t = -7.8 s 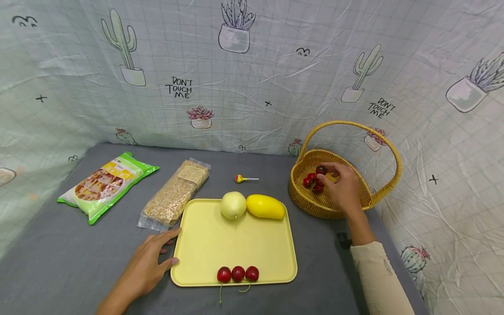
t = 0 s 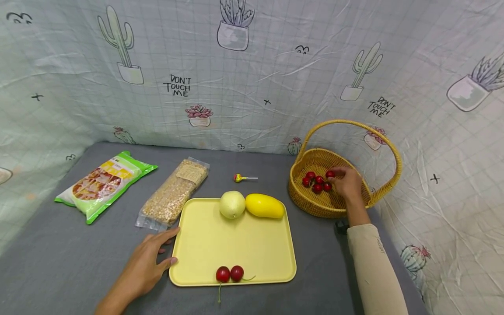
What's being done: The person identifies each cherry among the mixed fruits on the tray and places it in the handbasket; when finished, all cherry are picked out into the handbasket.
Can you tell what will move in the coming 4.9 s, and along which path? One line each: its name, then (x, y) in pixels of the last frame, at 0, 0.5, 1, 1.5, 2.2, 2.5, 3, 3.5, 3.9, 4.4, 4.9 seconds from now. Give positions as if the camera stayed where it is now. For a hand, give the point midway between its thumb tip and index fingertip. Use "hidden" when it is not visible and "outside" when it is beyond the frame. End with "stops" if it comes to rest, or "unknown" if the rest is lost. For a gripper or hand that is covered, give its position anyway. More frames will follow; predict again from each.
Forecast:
red cherry: (237, 273) (237, 273) (237, 273) (237, 273) (237, 273) (237, 273) (237, 274) (240, 266) (253, 241) (279, 207) (300, 181)
right hand: (329, 174) (328, 177) (330, 162) (307, 170) (248, 250) (239, 272) (235, 280) (238, 271) (250, 244) (276, 208) (299, 182)

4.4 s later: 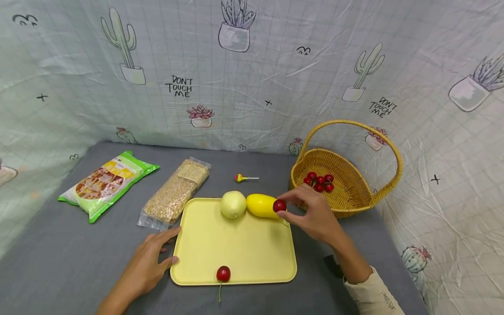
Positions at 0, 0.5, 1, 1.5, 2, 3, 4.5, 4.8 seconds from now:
red cherry: (280, 207) (301, 181) (320, 176) (326, 183) (325, 187) (324, 192) stops
right hand: (277, 208) (299, 182) (318, 176) (324, 183) (322, 188) (320, 176) (219, 275) (219, 279)

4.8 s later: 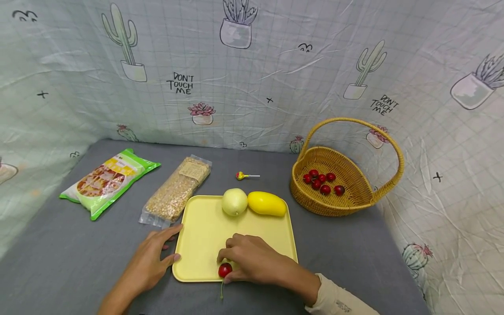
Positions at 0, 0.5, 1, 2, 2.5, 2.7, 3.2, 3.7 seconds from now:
red cherry: (225, 270) (227, 261) (246, 224) (297, 177) (316, 167) (323, 166) (332, 171) (332, 176)
right hand: (221, 276) (225, 265) (243, 228) (296, 179) (315, 167) (322, 166) (332, 172) (330, 178)

